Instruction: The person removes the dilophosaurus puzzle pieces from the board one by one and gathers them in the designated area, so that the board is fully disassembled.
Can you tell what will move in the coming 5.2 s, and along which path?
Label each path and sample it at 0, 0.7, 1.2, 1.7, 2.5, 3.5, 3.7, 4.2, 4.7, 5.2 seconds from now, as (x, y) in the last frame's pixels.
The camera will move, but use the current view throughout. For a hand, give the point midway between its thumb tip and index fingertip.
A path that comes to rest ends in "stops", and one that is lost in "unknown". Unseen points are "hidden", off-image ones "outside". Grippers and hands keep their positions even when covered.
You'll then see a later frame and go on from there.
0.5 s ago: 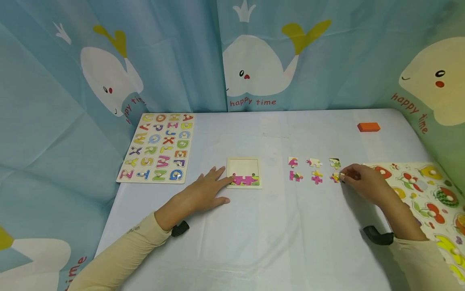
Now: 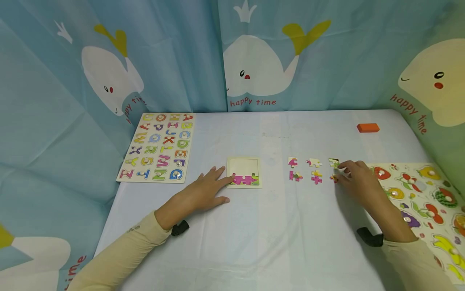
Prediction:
pink jigsaw corner piece with green patch: (235, 180) (235, 180) (235, 180) (235, 179) (235, 178) (294, 171) (301, 179) (295, 190) stops
right hand: (345, 172) (266, 169) (245, 179) (244, 179) (247, 177) (306, 172) (314, 178) (306, 187) (305, 187) (287, 174)

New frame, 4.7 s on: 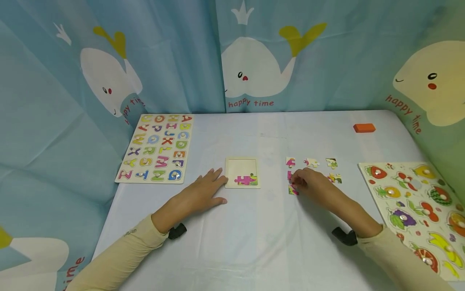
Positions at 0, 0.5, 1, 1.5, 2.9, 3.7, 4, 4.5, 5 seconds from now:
mostly pink jigsaw edge piece: (242, 180) (242, 180) (242, 180) (242, 181) (242, 181) (288, 182) (315, 190) stops
right hand: (303, 186) (285, 174) (258, 179) (255, 182) (256, 181) (302, 180) (329, 188) (327, 190) (293, 174)

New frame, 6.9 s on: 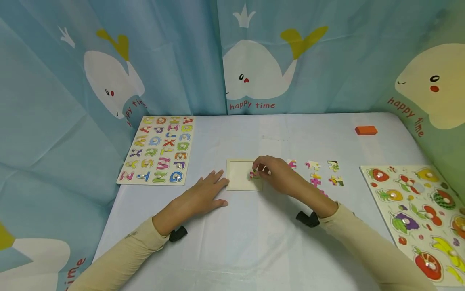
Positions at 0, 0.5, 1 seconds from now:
green and pink jigsaw corner piece: (255, 175) (310, 178) (343, 197)
right hand: (265, 173) (319, 177) (353, 193)

